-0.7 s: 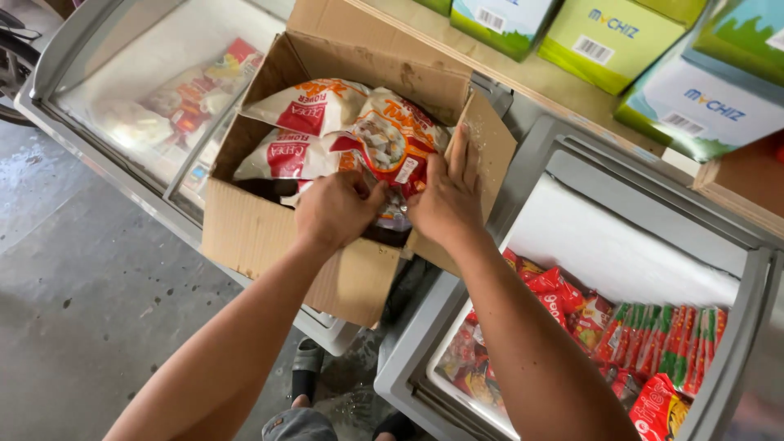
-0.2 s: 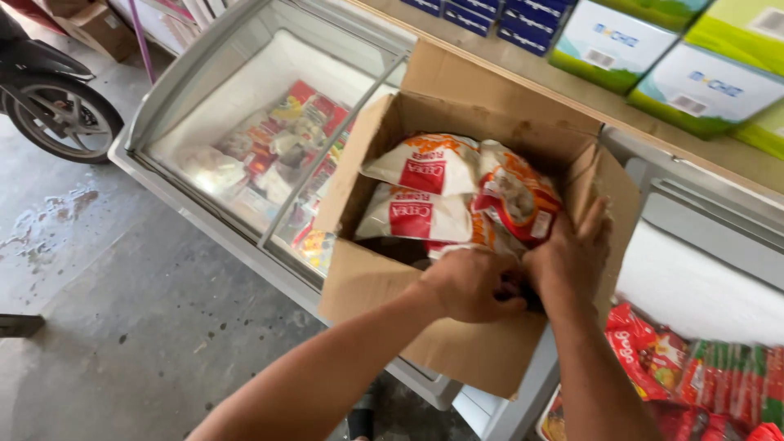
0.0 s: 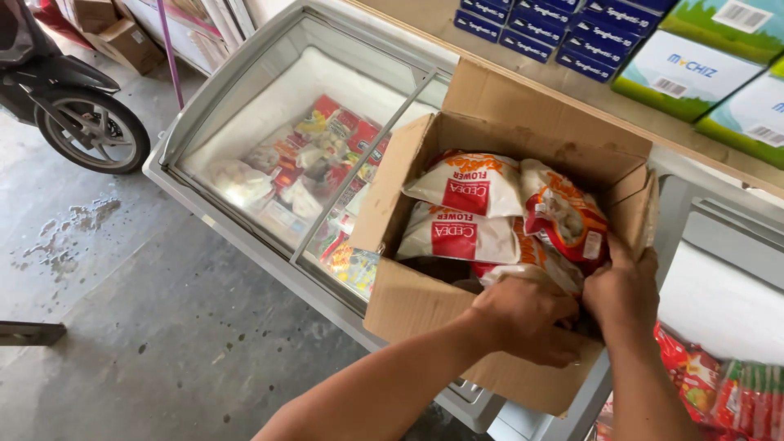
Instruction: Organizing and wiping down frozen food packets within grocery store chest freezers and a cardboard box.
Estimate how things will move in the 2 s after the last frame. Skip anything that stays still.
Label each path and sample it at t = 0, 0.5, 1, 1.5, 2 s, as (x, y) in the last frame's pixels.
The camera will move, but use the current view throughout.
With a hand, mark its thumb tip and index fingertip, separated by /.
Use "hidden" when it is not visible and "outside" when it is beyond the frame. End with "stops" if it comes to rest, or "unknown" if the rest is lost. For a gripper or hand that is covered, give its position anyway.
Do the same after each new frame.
open cardboard box of frozen food packets: (514, 233) (511, 231) (511, 205) (492, 231) (492, 231)
white and red frozen food packet: hidden hidden hidden (681, 422) outside
left hand: (573, 361)/(563, 324) (535, 367)/(532, 329) (523, 323)/(533, 286) (628, 396)/(615, 389) outside/(677, 435)
right hand: (603, 264)/(609, 226) (593, 287)/(604, 246) (580, 257)/(600, 237) (686, 330)/(705, 309) outside/(602, 436)

